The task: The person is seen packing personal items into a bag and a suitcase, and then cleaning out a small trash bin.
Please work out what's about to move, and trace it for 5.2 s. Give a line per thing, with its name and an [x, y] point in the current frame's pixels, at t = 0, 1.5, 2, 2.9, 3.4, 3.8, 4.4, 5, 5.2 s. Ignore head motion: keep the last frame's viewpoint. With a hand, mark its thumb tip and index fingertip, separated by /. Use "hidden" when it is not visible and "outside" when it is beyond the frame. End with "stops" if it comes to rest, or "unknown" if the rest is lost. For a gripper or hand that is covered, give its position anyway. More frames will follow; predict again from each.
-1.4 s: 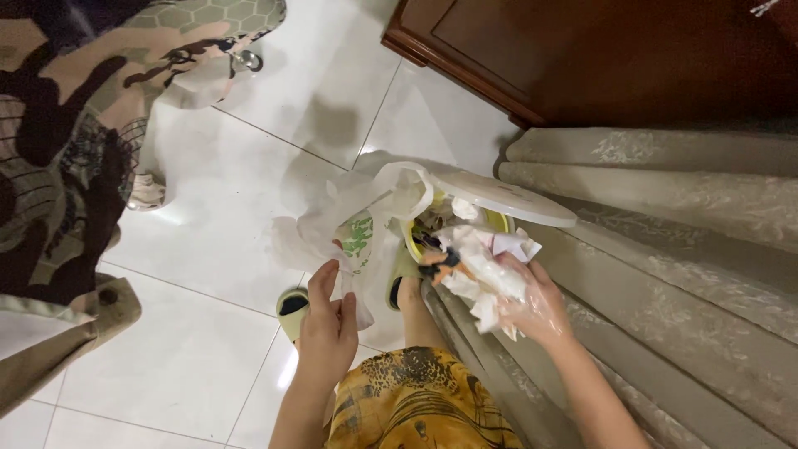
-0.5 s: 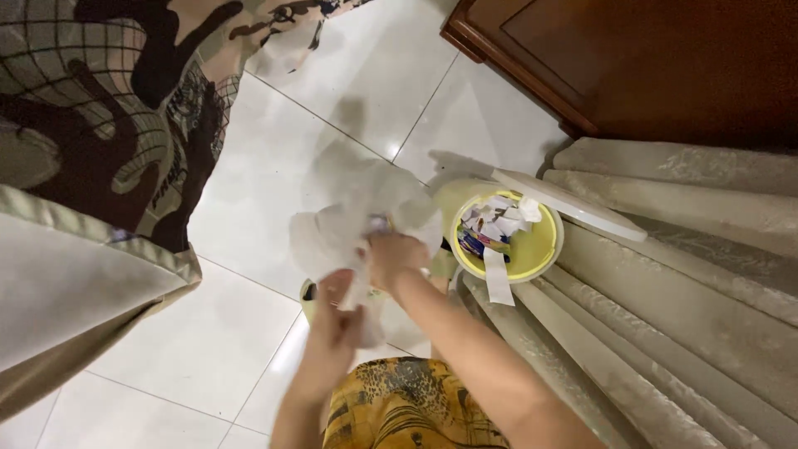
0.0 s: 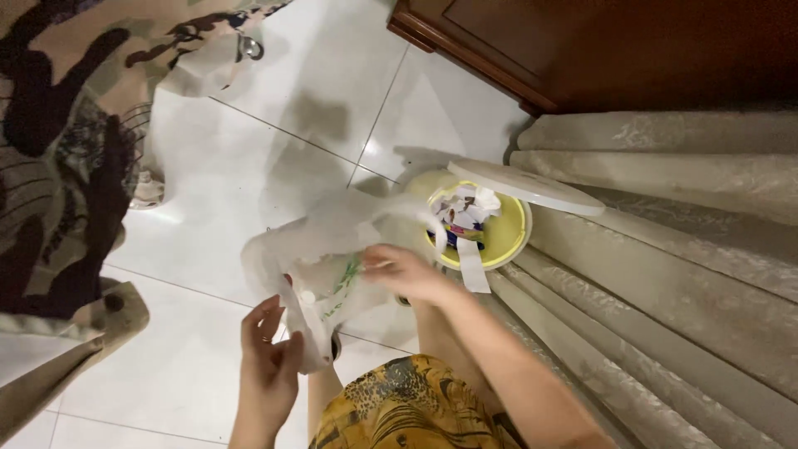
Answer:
white plastic bag: [322, 264] [342, 223] [344, 214] [363, 217] [339, 224] [312, 232] [346, 248] [346, 231] [358, 220]
bunch of paper scraps with blue wrapper: [461, 224] [427, 223] [435, 221] [468, 221] [454, 272] [295, 271] [334, 293] [373, 233] [373, 233]
small crumpled white tissue: [487, 201] [487, 201] [487, 201] [487, 201] [487, 201] [487, 201] [487, 201] [474, 203] [475, 241]
left hand: [296, 339]/[275, 300] [314, 299]/[287, 274] [330, 296]/[305, 267] [370, 294]/[358, 258] [341, 303]/[318, 272] [273, 302]/[239, 276] [316, 343]/[299, 313] [349, 317]/[331, 284] [353, 306]/[336, 273]
right hand: [365, 274]/[363, 255] [426, 235]/[429, 217] [434, 216]/[432, 205] [472, 209]/[461, 203] [462, 265]/[446, 250] [317, 291]/[306, 276] [329, 307]/[323, 268] [477, 208]/[486, 199] [474, 246]/[482, 236]

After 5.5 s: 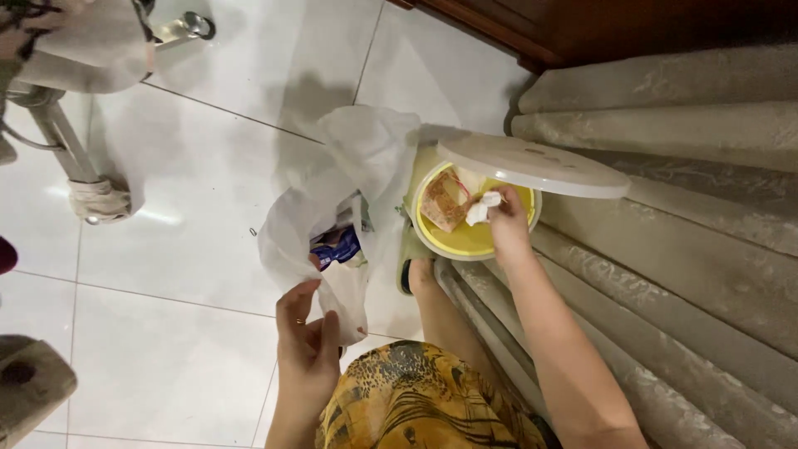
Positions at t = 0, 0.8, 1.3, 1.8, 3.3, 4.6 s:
small crumpled white tissue: [484, 208] [508, 229] [360, 278] hidden hidden hidden
pink patterned carton: [448, 200] [448, 200] [448, 200] [448, 200] [435, 205] [324, 241]
left hand: [333, 317]/[312, 281] [334, 315]/[317, 280] [328, 327]/[306, 294] [314, 330]/[291, 298] [324, 301]/[306, 277] [302, 328]/[272, 304]
right hand: [486, 210]/[487, 194] [495, 210]/[498, 209] [353, 290]/[349, 260] [342, 240]/[348, 236] [457, 202]/[458, 174] [332, 264]/[336, 254]

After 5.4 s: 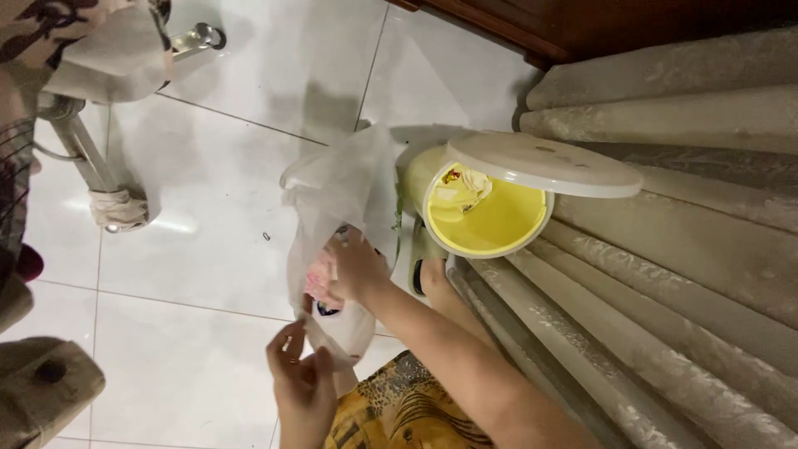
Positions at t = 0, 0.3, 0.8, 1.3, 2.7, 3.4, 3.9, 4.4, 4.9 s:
white plastic bag: [342, 231] [353, 230] [357, 226] [354, 228] [350, 207] [346, 219] [337, 221] [343, 228] [351, 222]
small wrapper scraps: [460, 188] [460, 188] [460, 188] [460, 188] hidden [445, 214] [302, 259] hidden hidden
left hand: [323, 352]/[298, 327] [339, 341]/[313, 310] [343, 327]/[313, 295] [344, 324]/[315, 293] [345, 289]/[313, 270] [323, 305]/[285, 284] [315, 316]/[279, 295] [323, 304]/[292, 279] [334, 291]/[302, 267]
right hand: [337, 279]/[335, 242] [394, 265]/[344, 239] [399, 236]/[386, 223] [370, 254]/[359, 242] [464, 194]/[467, 191] [438, 227]/[441, 225] [296, 285]/[308, 284] [345, 224]/[342, 222] [364, 243]/[382, 205]

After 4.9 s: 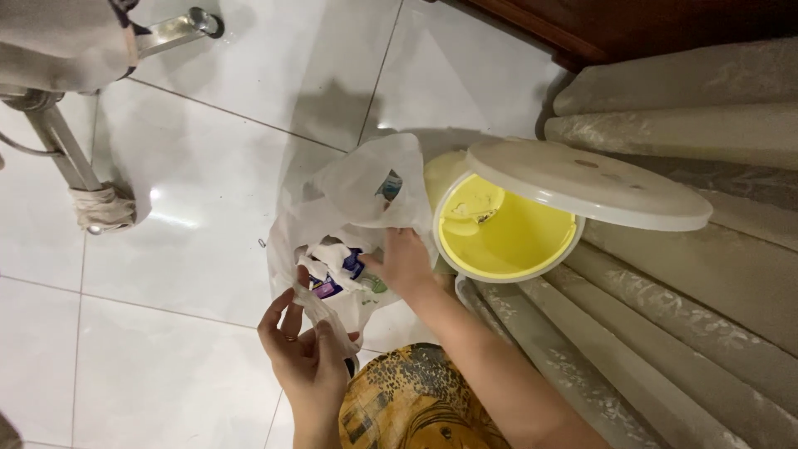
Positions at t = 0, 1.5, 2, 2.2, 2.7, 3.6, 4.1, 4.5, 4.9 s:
white plastic bag: [349, 237] [356, 227] [365, 221] [366, 223] [364, 222] [355, 237] [352, 237] [353, 233] [349, 223]
white wiping tissue: hidden hidden [436, 223] [435, 225] [439, 232] [450, 251] [333, 277] [341, 263] [341, 263]
left hand: [324, 322]/[287, 293] [331, 313]/[295, 287] [335, 311]/[298, 285] [335, 313]/[299, 286] [335, 316]/[299, 292] [328, 342]/[294, 313] [338, 353]/[307, 322] [342, 325]/[313, 296] [338, 314]/[305, 291]
right hand: [364, 258]/[386, 216] [496, 194]/[492, 184] [489, 211]/[489, 201] [485, 208]/[486, 198] [475, 191]/[478, 182] [452, 255]/[458, 230] [360, 294]/[344, 248] [466, 191]/[469, 191] [461, 191]/[464, 191]

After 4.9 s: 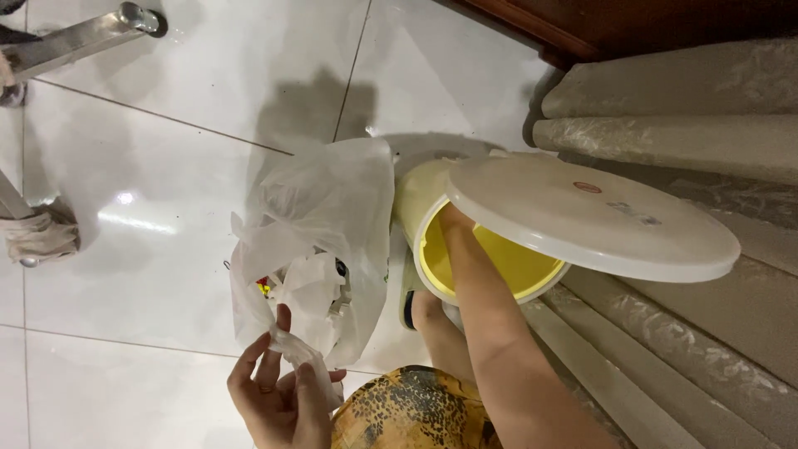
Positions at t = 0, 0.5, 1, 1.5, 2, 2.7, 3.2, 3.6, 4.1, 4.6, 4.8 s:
white plastic bag: [312, 256] [323, 254] [326, 254] [325, 254] [324, 254] [313, 273] [309, 287] [305, 268] [299, 260] [305, 270] [305, 288]
left hand: [302, 365]/[261, 341] [308, 359]/[265, 335] [307, 362]/[265, 334] [307, 362]/[263, 332] [311, 360]/[269, 331] [291, 386]/[244, 356] [284, 400]/[240, 369] [288, 381]/[238, 357] [273, 376]/[228, 356] [282, 387]/[236, 357] [282, 407]/[241, 373]
right hand: [444, 200]/[446, 200] [442, 227]/[444, 226] [455, 237]/[456, 236] [455, 235]/[456, 233] [461, 203]/[463, 202] [479, 220]/[481, 215] [354, 309]/[349, 291] [439, 183]/[441, 180] [426, 178]/[429, 176] [465, 223]/[470, 222] [351, 327]/[349, 323]

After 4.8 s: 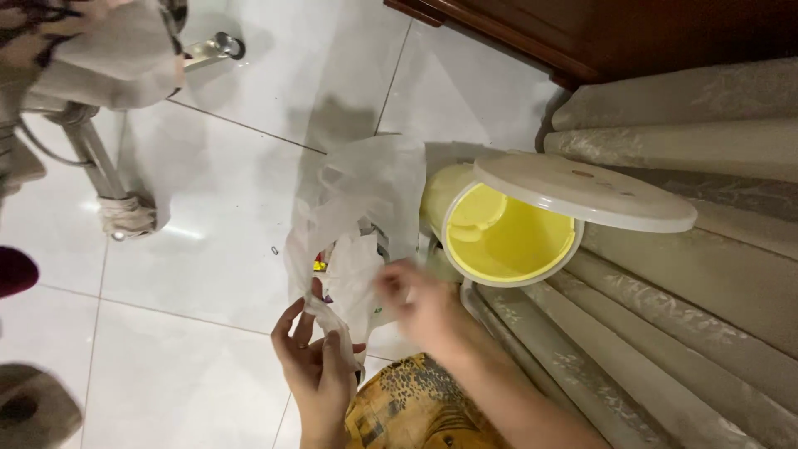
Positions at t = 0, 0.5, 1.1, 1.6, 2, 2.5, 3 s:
white plastic bag: [352, 243] [323, 292] [291, 364] [290, 427] outside hidden outside
round trash bin lid: [585, 192] [585, 192] [555, 203] [516, 229] stops
beige patterned curtain: [686, 268] [686, 268] [686, 268] [686, 268] [686, 268] outside hidden
left hand: [330, 335]/[299, 305] [304, 406]/[270, 360] outside outside outside unknown
right hand: [383, 285]/[381, 282] [405, 275]/[405, 261] [589, 274]/[589, 243] [510, 448]/[520, 441] outside unknown

